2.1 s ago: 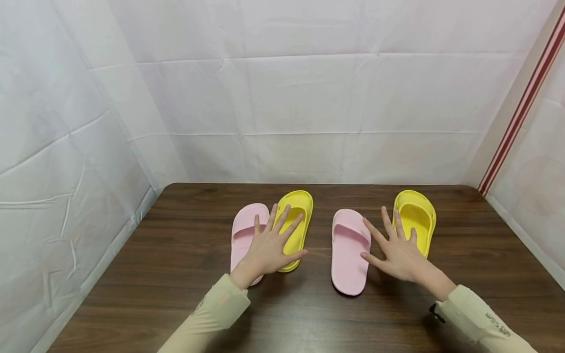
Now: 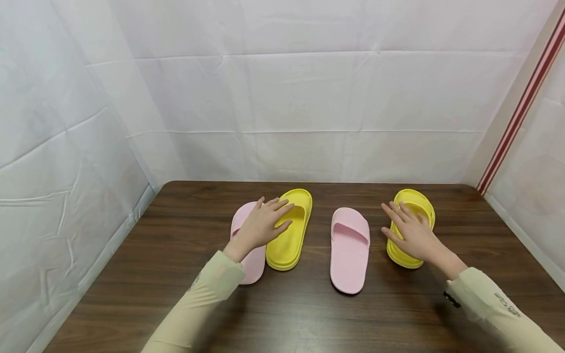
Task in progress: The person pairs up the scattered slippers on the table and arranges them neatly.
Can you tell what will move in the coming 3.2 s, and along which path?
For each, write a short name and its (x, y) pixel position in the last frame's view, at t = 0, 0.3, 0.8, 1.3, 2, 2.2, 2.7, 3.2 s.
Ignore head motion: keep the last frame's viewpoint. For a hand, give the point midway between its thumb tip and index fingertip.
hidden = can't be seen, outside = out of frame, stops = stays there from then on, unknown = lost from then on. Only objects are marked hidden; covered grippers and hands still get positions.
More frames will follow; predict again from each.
left hand: (287, 212) (280, 213) (268, 216) (260, 216) (259, 219) (259, 219) (258, 220) (255, 222)
right hand: (371, 215) (366, 215) (359, 216) (352, 220) (345, 220) stops

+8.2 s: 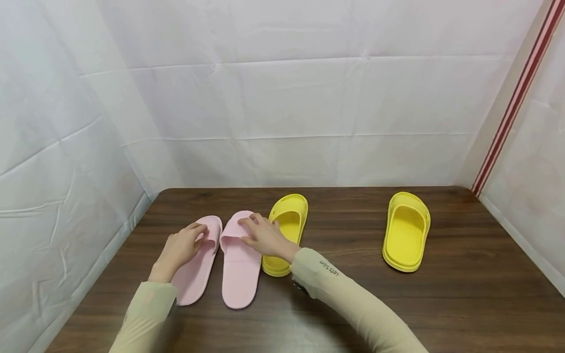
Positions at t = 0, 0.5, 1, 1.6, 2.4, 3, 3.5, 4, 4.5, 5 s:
pink slipper: hidden (197, 260) (196, 261) (196, 261) (196, 261) (198, 259) (210, 253) (217, 246) (219, 242) (219, 241)
pink slipper: hidden (242, 261) (241, 264) (241, 264) (241, 264) (241, 263) (249, 255) (256, 247) (257, 242) (258, 241)

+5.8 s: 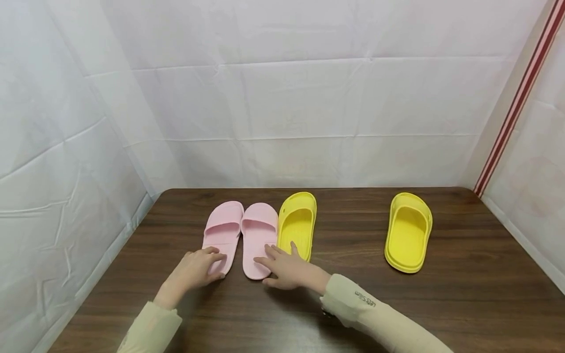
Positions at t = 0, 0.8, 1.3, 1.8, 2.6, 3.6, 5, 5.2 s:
left hand: (222, 261) (222, 261) (223, 252) (234, 248) (280, 260) (286, 262) (288, 266) (290, 266)
right hand: (255, 266) (286, 269) (311, 267) (332, 264) (357, 262) (381, 246) (379, 254) (377, 256)

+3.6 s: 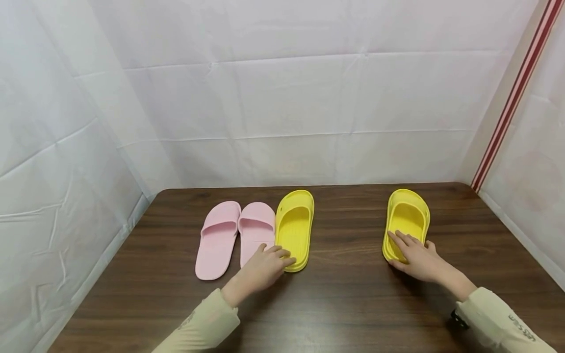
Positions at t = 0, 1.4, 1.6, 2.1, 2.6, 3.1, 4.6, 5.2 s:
yellow slipper: (406, 228) (402, 232) (401, 232) (396, 235) (389, 237) (386, 238) (385, 237) (374, 239)
left hand: (284, 261) (286, 265) (288, 265) (293, 267) (295, 268) stops
right hand: (379, 243) (377, 252) (375, 253) (371, 256) (366, 258) (362, 258) (362, 258) (355, 260)

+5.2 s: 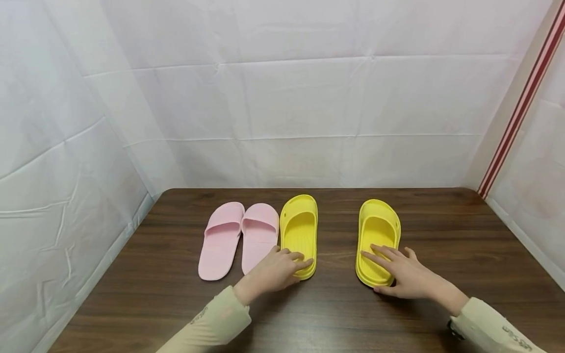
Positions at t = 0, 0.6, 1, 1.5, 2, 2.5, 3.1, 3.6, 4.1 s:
yellow slipper: (378, 243) (365, 243) (357, 243) (349, 242) (343, 241) stops
right hand: (358, 265) (350, 265) (344, 265) (339, 266) (333, 264) (331, 264) stops

